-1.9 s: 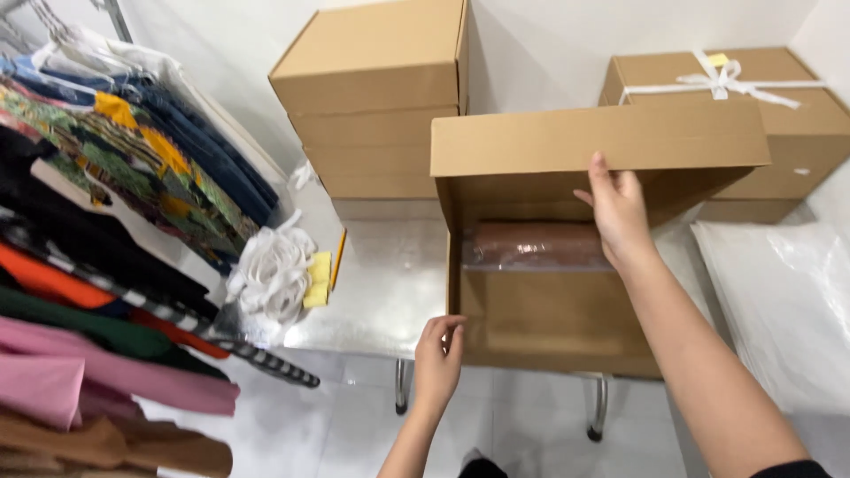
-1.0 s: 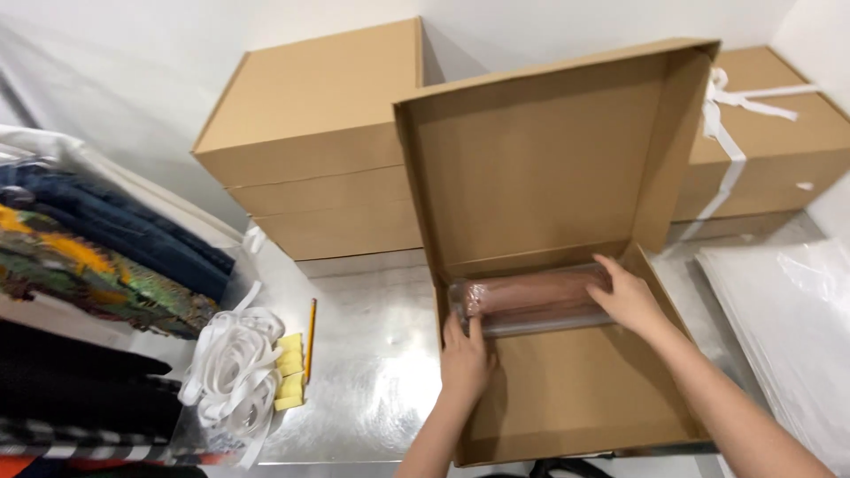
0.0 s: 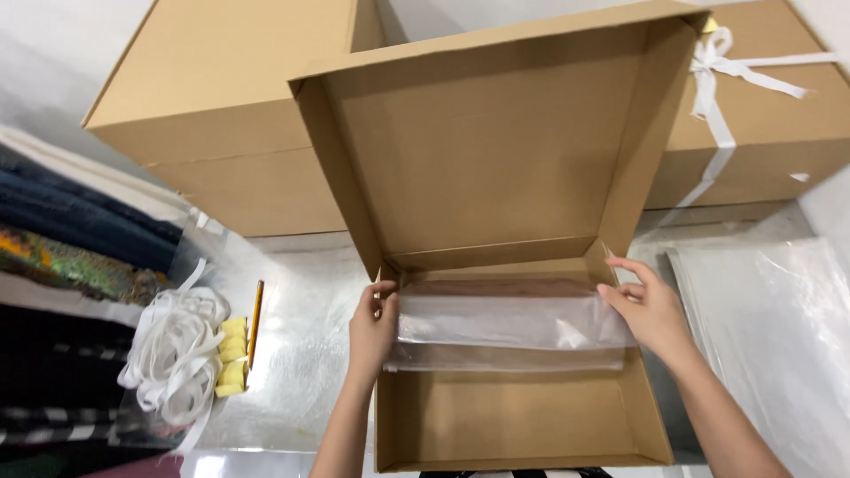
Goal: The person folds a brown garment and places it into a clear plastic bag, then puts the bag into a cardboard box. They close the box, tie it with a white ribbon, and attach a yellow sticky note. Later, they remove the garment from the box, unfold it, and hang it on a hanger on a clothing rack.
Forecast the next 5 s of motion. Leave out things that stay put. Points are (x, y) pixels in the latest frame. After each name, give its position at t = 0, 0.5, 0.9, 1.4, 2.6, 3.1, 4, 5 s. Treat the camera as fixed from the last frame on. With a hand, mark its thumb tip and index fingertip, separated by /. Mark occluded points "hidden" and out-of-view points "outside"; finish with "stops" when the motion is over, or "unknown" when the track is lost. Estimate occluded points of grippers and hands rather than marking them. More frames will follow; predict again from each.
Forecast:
clear plastic zip bag: (507, 327) (501, 358) (508, 427) outside outside outside outside outside
left hand: (394, 298)/(393, 287) (407, 376)/(389, 341) outside/(358, 441) outside outside outside outside outside
right hand: (603, 293)/(609, 262) (623, 357)/(629, 333) outside outside outside outside outside (460, 402)/(469, 389)

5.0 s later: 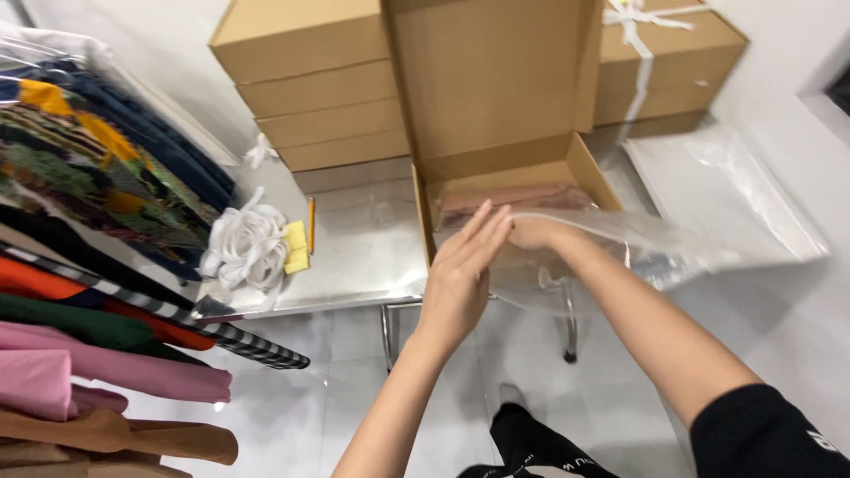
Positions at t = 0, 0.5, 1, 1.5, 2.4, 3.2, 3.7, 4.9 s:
clear plastic zip bag: (564, 246) (538, 247) (554, 171) (539, 175) (456, 130) (455, 120) (474, 174) (474, 174)
brown long-sleeved top: (518, 203) (519, 197) (476, 147) (460, 159) (633, 40) (553, 113) (377, 191) outside
left hand: (486, 255)/(512, 217) (425, 158)/(449, 175) (415, 139)/(402, 134) (443, 109)/(436, 110) (310, 177)/(314, 184) (396, 153)/(377, 140) (405, 241)/(355, 219) outside
right hand: (498, 231)/(502, 234) (510, 232)/(485, 188) (491, 173)/(477, 144) (471, 159)/(467, 168) (651, 23)/(660, 8) (547, 80)/(556, 70) (358, 169)/(361, 176) (226, 458)/(240, 460)

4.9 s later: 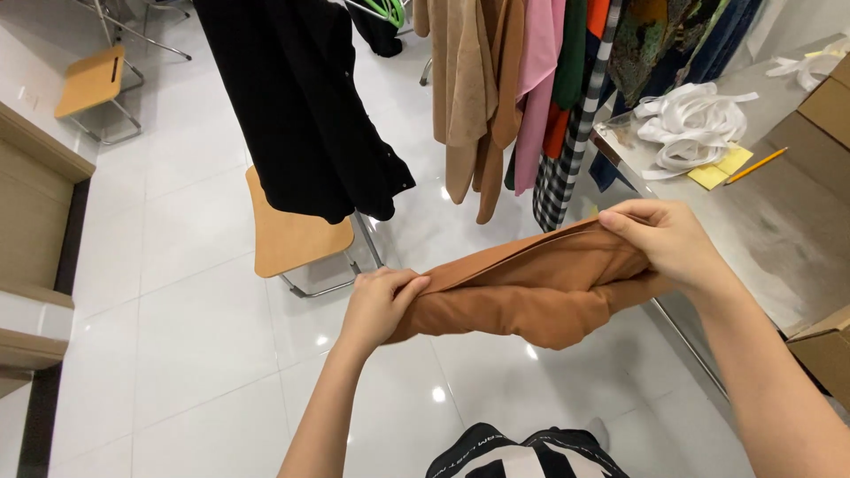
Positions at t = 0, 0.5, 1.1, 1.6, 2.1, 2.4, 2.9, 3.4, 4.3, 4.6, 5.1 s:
brown long-sleeved top: (525, 289) (556, 339) (527, 328) (486, 319) (537, 323) (519, 313) (562, 333) (601, 305) (606, 325) (551, 339) (455, 348)
left hand: (422, 280)/(422, 295) (492, 309)/(498, 306) (495, 347)/(490, 331) (455, 329)/(460, 317) (497, 341)/(479, 322) (508, 341)/(496, 330) (506, 322)/(497, 314) (493, 333)/(506, 341) (467, 301)/(455, 302) (479, 290)/(491, 290) (517, 307)/(510, 287)
right hand: (601, 217)/(595, 228) (500, 271)/(494, 279) (545, 305)/(535, 311) (496, 319)/(481, 340) (495, 313)/(493, 314) (537, 299)/(533, 293) (579, 289)/(571, 291) (699, 262)/(688, 252) (761, 253)/(767, 245) (622, 305)/(635, 289) (536, 289)/(529, 285)

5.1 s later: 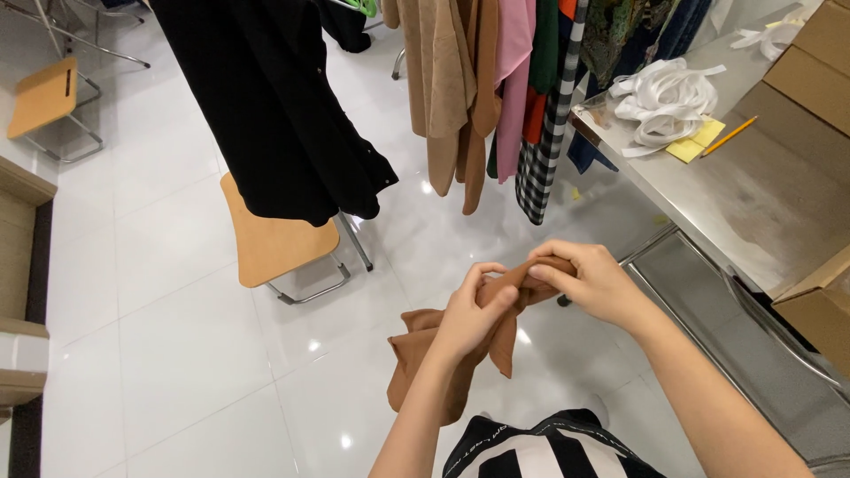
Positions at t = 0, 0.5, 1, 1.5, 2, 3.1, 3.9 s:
brown long-sleeved top: (458, 339) (559, 321) (587, 312) (532, 345) (537, 298) (363, 102) (377, 114)
green plastic hanger: (359, 5) (359, 5) (359, 5) (359, 5) (359, 5) (359, 5) (394, 36)
left hand: (517, 292)/(507, 273) (533, 326)/(508, 280) (527, 294)/(535, 288) (522, 259)/(538, 263) (493, 347)/(494, 334) (354, 55)/(357, 60) (375, 72)/(378, 77)
right hand: (534, 272)/(527, 269) (545, 245)/(536, 247) (632, 221)/(619, 229) (518, 310)/(536, 309) (549, 223)/(546, 218) outside outside

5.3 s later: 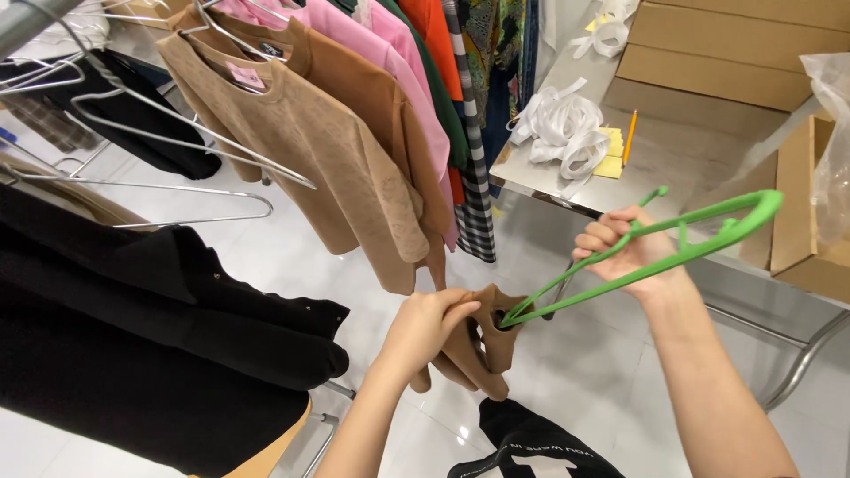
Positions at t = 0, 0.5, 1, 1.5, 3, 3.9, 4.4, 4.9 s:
brown long-sleeved top: (475, 339) (450, 350) (466, 331) (396, 344) (300, 313) (357, 375) (435, 363) (458, 345)
green plastic hanger: (637, 252) (495, 289) (506, 256) (463, 163) (124, 117) (185, 128) stops
gray wire hanger: (179, 126) (179, 126) (179, 126) (179, 126) (179, 126) (356, 140) (544, 179) (513, 263)
left hand: (476, 308)/(475, 305) (441, 298)/(438, 291) (381, 295)/(383, 292) (358, 289)/(359, 290) (270, 282)/(277, 284) (333, 309)/(338, 311) (418, 312)/(412, 304) (383, 320)/(388, 318)
right hand: (612, 215)/(629, 234) (526, 249)/(524, 266) (563, 221)/(562, 224) (541, 142)/(534, 151) (107, 123)/(126, 119) (375, 127)/(367, 113) (546, 170)/(545, 203) (536, 246)/(536, 279)

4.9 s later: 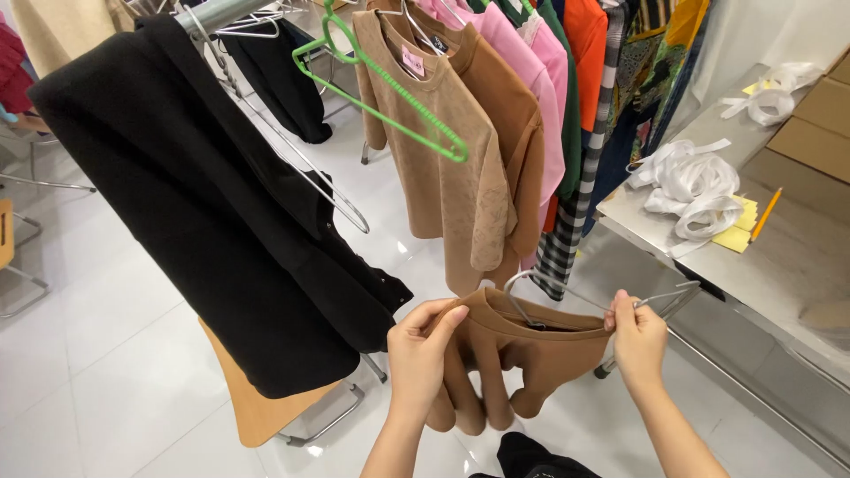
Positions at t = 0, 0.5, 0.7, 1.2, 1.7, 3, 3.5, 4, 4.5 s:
brown long-sleeved top: (518, 358) (539, 359) (549, 354) (540, 328) (534, 325) (515, 277) (426, 154) (422, 193) (408, 147)
gray wire hanger: (591, 303) (579, 310) (556, 304) (528, 276) (535, 266) (468, 160) (383, 36) stops
left hand: (462, 308)/(467, 308) (478, 325)/(477, 320) (466, 321)/(463, 312) (447, 288)/(445, 290) (467, 273)/(465, 278) (441, 250)/(434, 225) (413, 270)/(420, 263) (439, 337)/(449, 331) (585, 409)/(592, 411)
right hand: (623, 292)/(612, 325) (604, 285)/(618, 314) (565, 288)/(560, 287) (605, 297)/(599, 271) (620, 284)/(607, 293) (534, 228)/(512, 225) (402, 79)/(395, 75) (476, 216)/(475, 204) (721, 418)/(707, 409)

